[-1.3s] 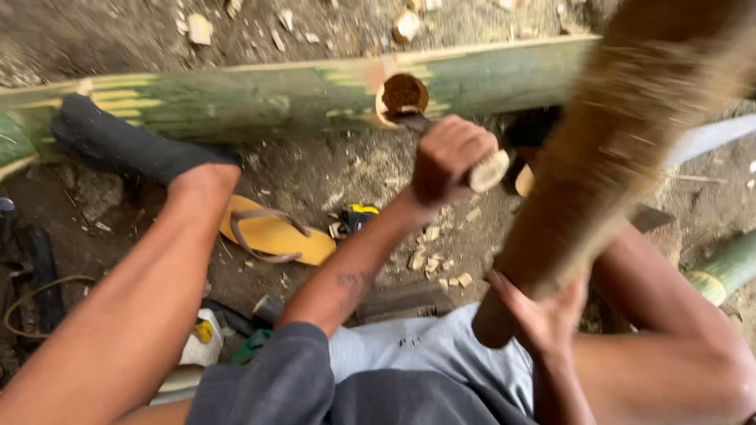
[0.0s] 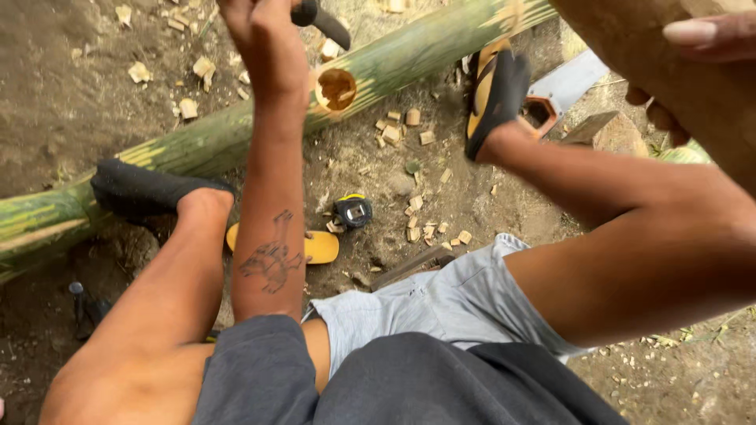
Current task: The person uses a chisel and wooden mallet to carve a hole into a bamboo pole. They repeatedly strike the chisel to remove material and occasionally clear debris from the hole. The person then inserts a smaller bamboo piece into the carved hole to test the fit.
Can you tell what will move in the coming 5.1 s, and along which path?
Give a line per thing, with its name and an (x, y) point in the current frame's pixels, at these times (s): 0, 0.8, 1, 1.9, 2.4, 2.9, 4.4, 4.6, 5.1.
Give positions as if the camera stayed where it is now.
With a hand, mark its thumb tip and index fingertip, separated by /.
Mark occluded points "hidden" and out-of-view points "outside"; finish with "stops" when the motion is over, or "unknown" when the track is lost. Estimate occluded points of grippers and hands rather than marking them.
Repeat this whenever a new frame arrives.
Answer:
wooden log mallet: (667, 71) (604, 109) (589, 144) (642, 148) (642, 148) (642, 148) outside outside outside
wooden-handled chisel: (307, 14) (631, 15) (669, 35) (538, 176) (536, 193) stops
short green bamboo piece: (685, 155) (685, 155) (685, 155) (685, 155) (668, 161) (618, 52) outside outside (334, 2)
left hand: outside (579, 66)/(583, 15) (619, 72)/(615, 36) (549, 130)/(535, 135) (637, 109)/(622, 114) (602, 95)/(599, 34) (351, 9)/outside outside outside
right hand: (655, 83)/(618, 58) (535, 205)/(580, 179) (523, 222)/(563, 208) (513, 202)/(521, 195) (665, 160)/(639, 162) (526, 155)/(587, 138) (524, 9)/outside (527, 30)/outside (565, 49)/outside

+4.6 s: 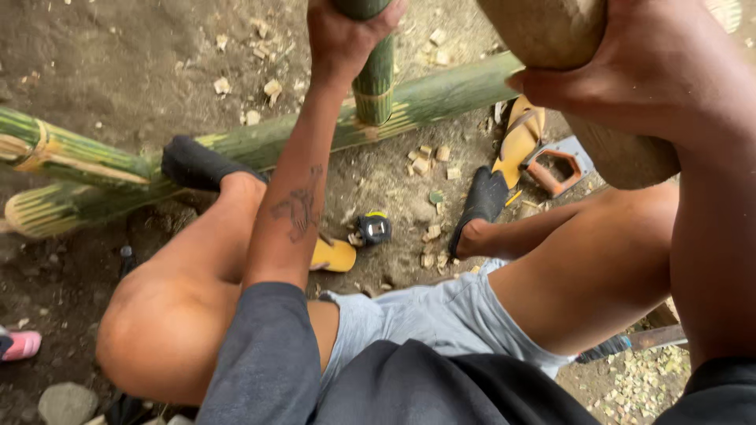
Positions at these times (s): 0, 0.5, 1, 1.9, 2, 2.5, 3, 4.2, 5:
wooden log mallet: (573, 59) (560, 69) (679, 100) (623, 75) (755, 75) (625, 124) (614, 118) (523, 129) (605, 160)
short green bamboo piece: (370, 41) (379, 53) (377, 43) (380, 45) (382, 54) (386, 69) (384, 75) (378, 74) (335, 17)
left hand: (399, 21)/outside (414, 46)/outside (413, 38)/outside (416, 77)/(373, 13) (415, 87)/(373, 10) (411, 103)/(378, 44) (407, 102)/(372, 31) (396, 103)/(361, 33) (366, 60)/(299, 37)
right hand: (517, 86)/outside (536, 102)/(577, 16) (545, 123)/(593, 34) (558, 132)/outside (609, 126)/outside (525, 150)/outside (540, 138)/(611, 6) (506, 181)/(546, 42) (543, 178)/(583, 191)

